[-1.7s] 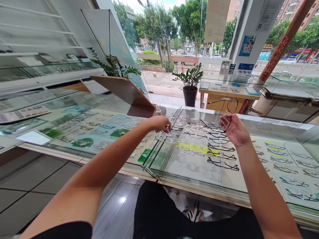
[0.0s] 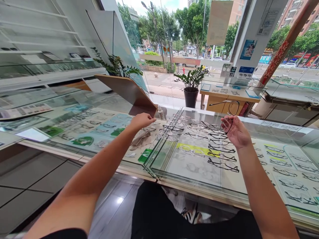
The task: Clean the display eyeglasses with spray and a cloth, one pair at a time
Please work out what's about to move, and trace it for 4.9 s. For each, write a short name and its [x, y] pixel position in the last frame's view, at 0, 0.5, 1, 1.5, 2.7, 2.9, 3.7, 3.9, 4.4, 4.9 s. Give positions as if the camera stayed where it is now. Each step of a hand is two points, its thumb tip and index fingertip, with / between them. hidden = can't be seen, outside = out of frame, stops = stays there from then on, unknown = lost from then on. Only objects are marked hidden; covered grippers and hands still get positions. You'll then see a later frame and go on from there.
black-framed eyeglasses: [230, 116] [230, 115] [230, 122] [214, 129] [210, 128] [214, 127] [213, 129] [213, 128] [219, 124] [220, 123]
small white spray bottle: [161, 114] [160, 111] [191, 113] [194, 124] [194, 128] [195, 130] [198, 135] [196, 130] [155, 108] [154, 114]
left hand: [158, 120]/[151, 122] [164, 112]/[160, 112] [191, 111]/[192, 111] [194, 122]/[197, 127] [200, 127]/[195, 133] [202, 130]/[196, 135] [207, 138]/[198, 138] [204, 133]/[197, 134] [159, 111]/[157, 109] [159, 119]/[156, 116]
right hand: [235, 116]/[231, 118] [236, 116]/[232, 118] [235, 117]/[233, 119] [212, 125]/[210, 130] [209, 129]/[208, 133] [213, 126]/[212, 131] [213, 126]/[211, 131] [214, 126]/[212, 130] [220, 122]/[219, 127] [221, 123]/[221, 127]

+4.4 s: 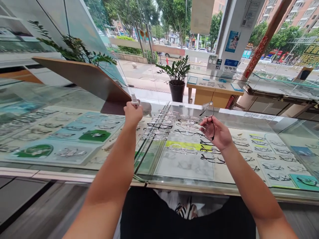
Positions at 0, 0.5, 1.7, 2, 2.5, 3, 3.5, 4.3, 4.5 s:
black-framed eyeglasses: [210, 118] [211, 118] [212, 116] [214, 115] [214, 116] [215, 116] [215, 116] [233, 107] [241, 93]
small white spray bottle: [135, 103] [134, 111] stops
beige cleaning cloth: [112, 143] [112, 143] [115, 140] [139, 129] [185, 135] [187, 142] [193, 133] [210, 106] [212, 106]
left hand: [141, 107]/[138, 104] [142, 116]/[138, 112] [118, 125]/[116, 132] [141, 111]/[142, 117] [185, 132]/[182, 133] [190, 141]/[182, 141] [188, 136]/[184, 137] [212, 92]/[204, 98] [217, 85]/[208, 93]
right hand: [211, 116]/[210, 121] [212, 117]/[212, 121] [213, 115]/[214, 120] [213, 115]/[215, 118] [214, 113]/[215, 118] [214, 113]/[214, 119] [214, 114]/[214, 120] [236, 104]/[232, 110] [243, 89]/[240, 95]

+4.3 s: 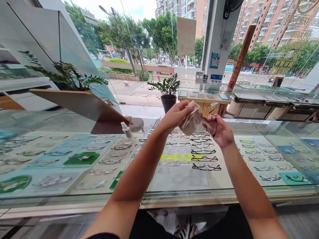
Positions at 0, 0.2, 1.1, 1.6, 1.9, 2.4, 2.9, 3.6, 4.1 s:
black-framed eyeglasses: [214, 118] [218, 106] [207, 99] [204, 100] [204, 101] [203, 101] [202, 101] [202, 101] [200, 103]
beige cleaning cloth: [191, 119] [193, 120] [196, 124] [196, 123] [196, 123] [196, 122] [194, 123] [195, 124] [194, 121]
left hand: [195, 106]/[190, 112] [197, 101]/[192, 107] [203, 110]/[201, 119] [203, 116]/[202, 115] [205, 120]/[204, 114] [209, 121]/[203, 119] [208, 117]/[205, 113] [207, 114]/[203, 115] [202, 107]/[200, 108]
right hand: [216, 115]/[214, 120] [218, 103]/[217, 107] [209, 97]/[206, 103] [205, 99]/[202, 104] [205, 99]/[201, 104] [205, 99]/[200, 105] [202, 101]/[201, 106] [202, 100]/[199, 106] [202, 104]/[197, 109]

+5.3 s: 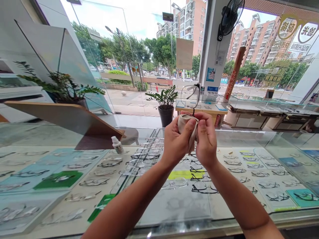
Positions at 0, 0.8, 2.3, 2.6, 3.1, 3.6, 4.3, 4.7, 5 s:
black-framed eyeglasses: [193, 112] [205, 115] [199, 119] [200, 119] [192, 126] [194, 124] [190, 125] stops
beige cleaning cloth: [189, 131] [197, 135] [187, 132] [186, 131] [180, 127] [182, 126] [180, 124] [181, 124] [183, 122]
left hand: [196, 118]/[194, 121] [201, 119]/[201, 128] [192, 112]/[185, 126] [189, 110]/[186, 124] [180, 104]/[182, 119] [188, 114]/[186, 117] [185, 107]/[181, 116] [191, 114]/[186, 115] [194, 121]/[189, 117]
right hand: [201, 119]/[194, 116] [203, 115]/[202, 119] [200, 114]/[198, 121] [200, 113]/[198, 121] [189, 123]/[190, 129] [193, 120]/[192, 127] [186, 125]/[187, 131] [188, 123]/[188, 129] [191, 122]/[189, 127]

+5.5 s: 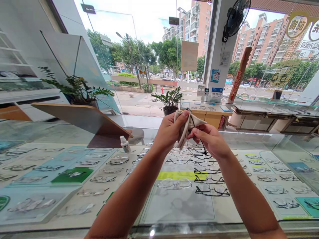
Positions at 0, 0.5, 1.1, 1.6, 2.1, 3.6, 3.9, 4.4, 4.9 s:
black-framed eyeglasses: [196, 129] [197, 127] [197, 130] [197, 129] [196, 134] [198, 130] [208, 126] [210, 129] [209, 136]
beige cleaning cloth: [186, 127] [186, 127] [184, 127] [186, 129] [183, 130] [186, 126] [177, 122] [171, 116] [183, 127]
left hand: [193, 110]/[190, 124] [198, 127]/[194, 121] [188, 115]/[190, 124] [198, 124]/[194, 119] [187, 119]/[190, 128] [185, 107]/[190, 119] [171, 99]/[176, 108] [192, 129]/[187, 106] [202, 145]/[197, 111]
right hand: [191, 129]/[190, 133] [196, 126]/[193, 130] [195, 131]/[194, 134] [195, 132]/[193, 134] [191, 137]/[190, 142] [198, 131]/[196, 136] [209, 124]/[209, 131] [213, 127]/[213, 136] [210, 134]/[211, 142]

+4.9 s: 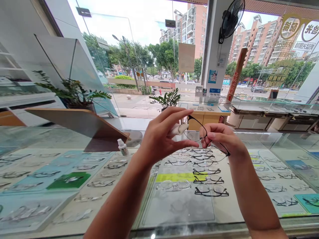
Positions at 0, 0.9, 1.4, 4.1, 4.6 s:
black-framed eyeglasses: [206, 136] [199, 121] [191, 113] [202, 114] [201, 111]
beige cleaning cloth: [180, 128] [159, 121] [153, 117] [160, 118] [161, 117]
left hand: [200, 146]/[194, 112] [191, 129]/[176, 103] [185, 123]/[166, 103] [188, 128]/[174, 106] [188, 127]/[173, 104]
right hand: [207, 135]/[209, 142] [250, 108]/[235, 124] [204, 127]/[217, 107] unknown

